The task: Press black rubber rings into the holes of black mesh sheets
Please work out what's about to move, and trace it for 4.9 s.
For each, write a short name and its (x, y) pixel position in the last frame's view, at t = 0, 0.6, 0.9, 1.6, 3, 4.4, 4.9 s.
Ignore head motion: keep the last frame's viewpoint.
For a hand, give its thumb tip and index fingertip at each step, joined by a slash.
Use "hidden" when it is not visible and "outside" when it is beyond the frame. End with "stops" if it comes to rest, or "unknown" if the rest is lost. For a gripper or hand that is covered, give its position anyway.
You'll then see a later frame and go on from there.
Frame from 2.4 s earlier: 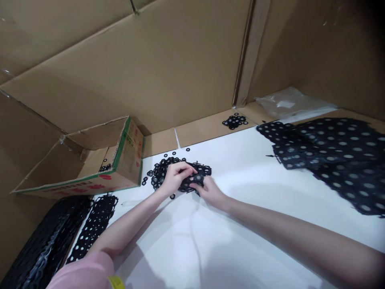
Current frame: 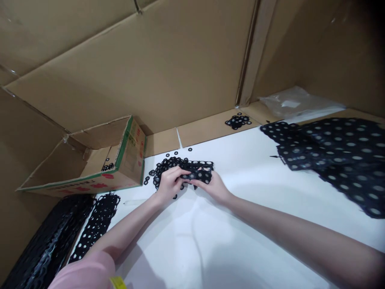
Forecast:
left hand: (182, 176)/(190, 175) (192, 182)/(193, 167) (190, 176)/(191, 172) (190, 177)/(190, 178) (186, 172)/(189, 175) (186, 175)/(189, 173) (184, 170)/(186, 171)

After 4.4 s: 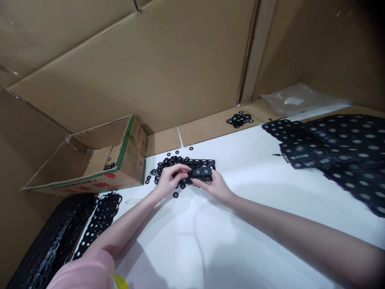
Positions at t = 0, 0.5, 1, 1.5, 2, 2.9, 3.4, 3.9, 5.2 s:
left hand: (187, 174)/(191, 172) (185, 169)/(187, 169) (167, 154)/(170, 153) (187, 173)/(192, 167) (199, 172)/(204, 174) (181, 158)/(185, 159) (178, 158)/(183, 162) (171, 163)/(176, 159) (191, 179)/(197, 167)
right hand: (192, 180)/(194, 176) (190, 182)/(192, 179) (192, 181)/(195, 180) (192, 179)/(195, 183) (193, 180)/(197, 189) (192, 180)/(195, 183) (192, 183)/(193, 184) (196, 173)/(193, 175) (192, 181)/(191, 176)

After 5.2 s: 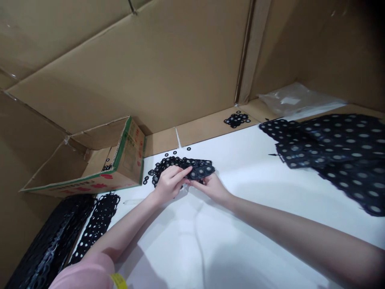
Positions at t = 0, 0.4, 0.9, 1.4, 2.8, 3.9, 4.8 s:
left hand: (187, 179)/(193, 168) (180, 173)/(191, 167) (164, 158)/(173, 158) (187, 174)/(193, 169) (168, 156)/(175, 155) (190, 176)/(193, 170) (184, 166)/(192, 166)

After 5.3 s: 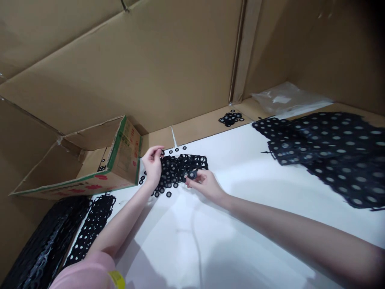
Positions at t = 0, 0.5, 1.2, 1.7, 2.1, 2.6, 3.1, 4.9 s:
left hand: (162, 152)/(167, 151) (170, 161)/(181, 162) (186, 169)/(190, 169) (187, 173)/(188, 170) (185, 171)/(190, 172) (163, 151)/(167, 154) (183, 175)/(184, 163) unknown
right hand: (184, 180)/(188, 181) (185, 177)/(184, 178) (186, 178)/(186, 180) (188, 176)/(189, 181) (188, 175)/(187, 180) (186, 178)/(185, 180) (188, 174)/(185, 171) (180, 200)/(172, 195)

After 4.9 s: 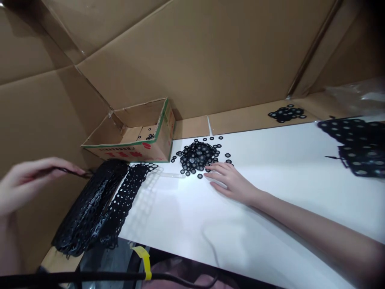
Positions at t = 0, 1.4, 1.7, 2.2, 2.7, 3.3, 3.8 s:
black rubber mesh sheet: hidden (129, 199) (126, 201) (140, 178) stops
black rubber sheet filled with rings: (364, 155) (364, 155) (364, 155) (364, 155) outside outside (261, 215)
right hand: (213, 182)/(204, 176) (213, 181)/(204, 176) (213, 182)/(205, 177) (212, 182)/(205, 176) (384, 174)/outside outside (253, 179)/(261, 179)

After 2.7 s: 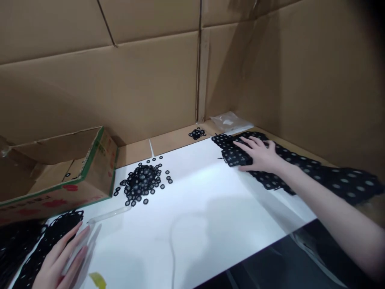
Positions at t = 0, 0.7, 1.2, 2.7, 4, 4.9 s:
black rubber sheet filled with rings: (256, 159) (250, 155) (187, 221) (182, 216) stops
stack of black rubber ring sheets: (307, 170) (307, 170) (307, 170) hidden (265, 167) (261, 165)
left hand: (83, 250)/(89, 230) (112, 221)/(116, 207) (160, 205)/(161, 193) (153, 209)/(156, 202) stops
right hand: (237, 164)/(233, 143) (251, 149)/(245, 149) (179, 192)/(186, 189) unknown

